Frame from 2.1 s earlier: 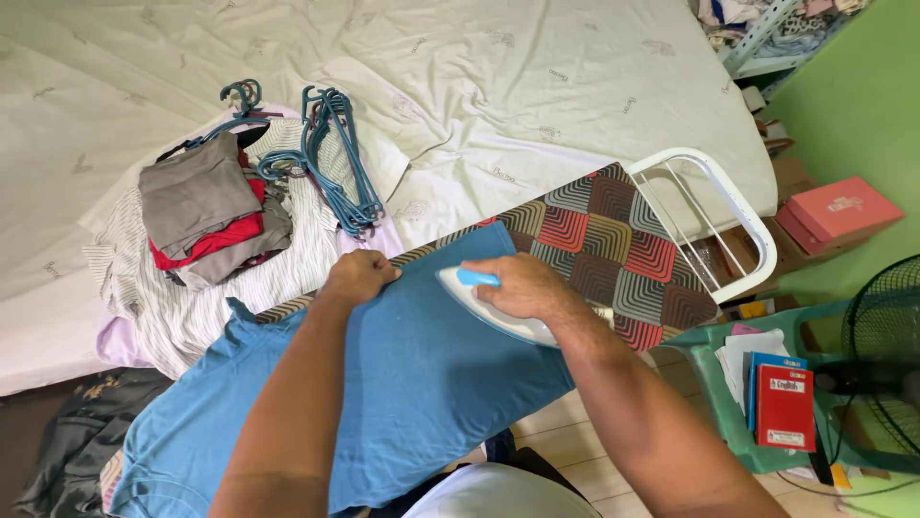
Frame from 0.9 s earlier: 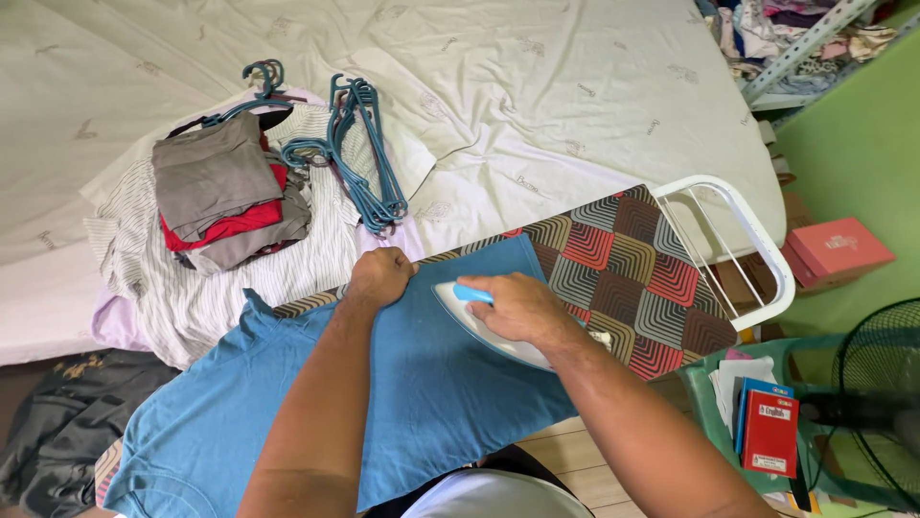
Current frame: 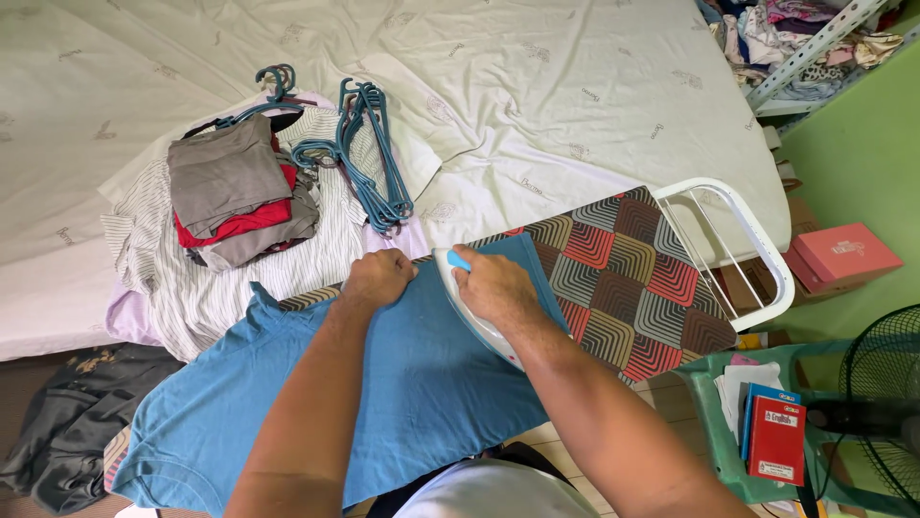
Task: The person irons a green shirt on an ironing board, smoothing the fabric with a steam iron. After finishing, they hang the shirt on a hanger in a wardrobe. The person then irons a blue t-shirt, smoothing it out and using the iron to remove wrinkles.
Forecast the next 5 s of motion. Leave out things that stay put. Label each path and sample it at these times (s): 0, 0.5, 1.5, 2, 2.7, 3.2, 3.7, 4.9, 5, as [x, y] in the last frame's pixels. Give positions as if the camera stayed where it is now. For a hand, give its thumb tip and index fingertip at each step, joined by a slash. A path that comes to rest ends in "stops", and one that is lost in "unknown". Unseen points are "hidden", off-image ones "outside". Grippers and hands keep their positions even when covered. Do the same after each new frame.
white and blue steam iron: [482, 304] [474, 321] [474, 303] [467, 291] [485, 350] [453, 317] [444, 362] [421, 355] [414, 343]
left hand: [413, 272]/[403, 272] [387, 279]/[361, 282] [365, 281]/[358, 284] [359, 280]/[353, 286] [361, 281]/[352, 284] [362, 289]/[351, 293] [365, 286]/[346, 294] stops
right hand: [456, 272]/[458, 247] [450, 323]/[454, 291] [445, 291]/[457, 274] [438, 281]/[449, 265] [470, 364]/[467, 334] [432, 296]/[456, 288] [425, 336]/[429, 301] [400, 320]/[408, 291] [394, 309]/[402, 281]

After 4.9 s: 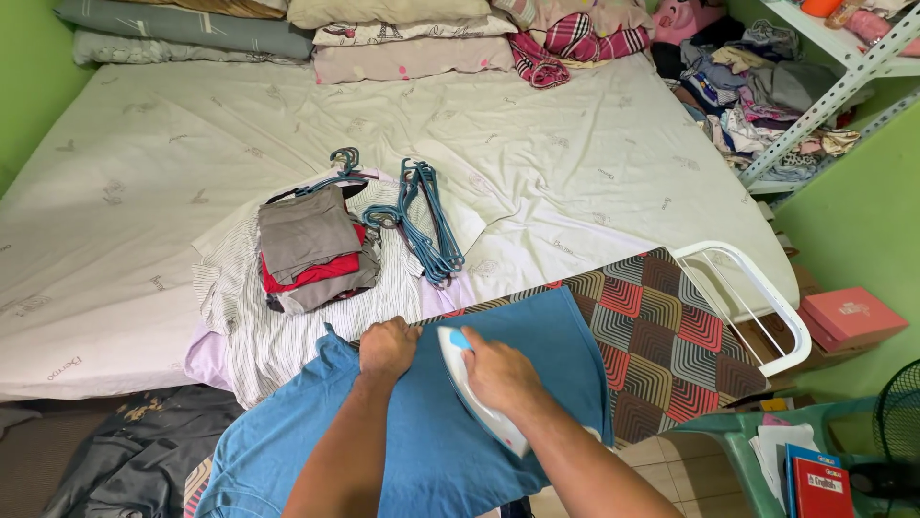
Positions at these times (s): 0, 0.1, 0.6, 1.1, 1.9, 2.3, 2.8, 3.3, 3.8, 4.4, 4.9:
white and blue steam iron: [482, 387] [475, 376] [479, 400] [480, 422] [515, 395] [629, 414] [578, 398] [471, 359] [460, 350] [459, 339] [438, 347]
left hand: [419, 328]/[404, 336] [419, 326]/[404, 334] [418, 325]/[404, 333] [396, 334]/[386, 334] [384, 339]/[375, 343] [382, 340]/[372, 346] [382, 336]/[373, 344] stops
right hand: [465, 352]/[469, 329] [460, 343]/[464, 320] [463, 370]/[463, 344] [463, 403]/[456, 373] [500, 363]/[497, 337] [615, 369]/[620, 343] [554, 357]/[558, 322] [451, 351]/[448, 327] [421, 346]/[426, 328] [421, 339]/[424, 323] [404, 349]/[406, 331]

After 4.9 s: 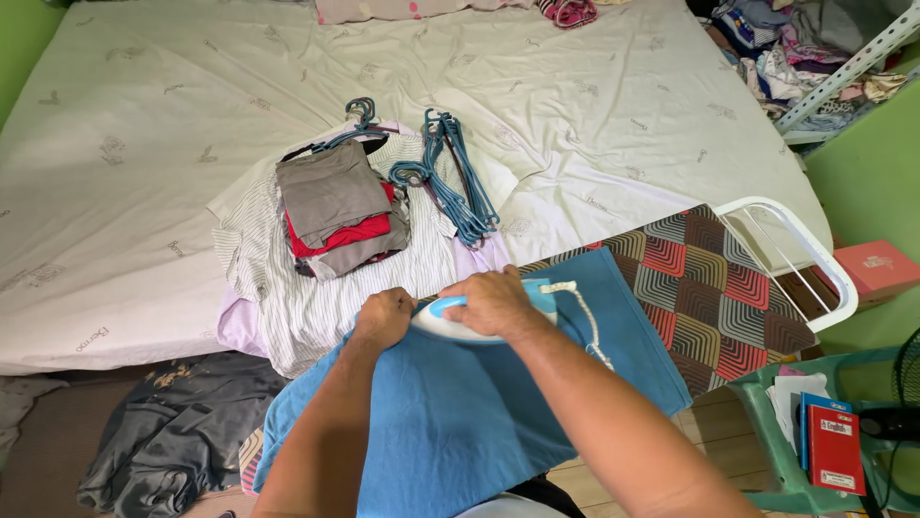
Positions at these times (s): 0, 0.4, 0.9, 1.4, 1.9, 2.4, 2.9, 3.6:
white and blue steam iron: [484, 314] [525, 299] [523, 294] [518, 295] [479, 298] [482, 295] [500, 292] [507, 299]
left hand: [414, 299]/[411, 304] [413, 320]/[402, 314] [397, 305]/[394, 300] [405, 306]/[397, 308] [401, 305]/[398, 304] [394, 306]/[395, 302] [394, 303]/[393, 301] [437, 385]/[385, 342]
right hand: [449, 317]/[448, 298] [489, 304]/[487, 284] [488, 297]/[488, 279] [486, 299]/[484, 279] [440, 303]/[440, 285] [441, 298]/[443, 281] [464, 298]/[463, 279] [475, 300]/[472, 278]

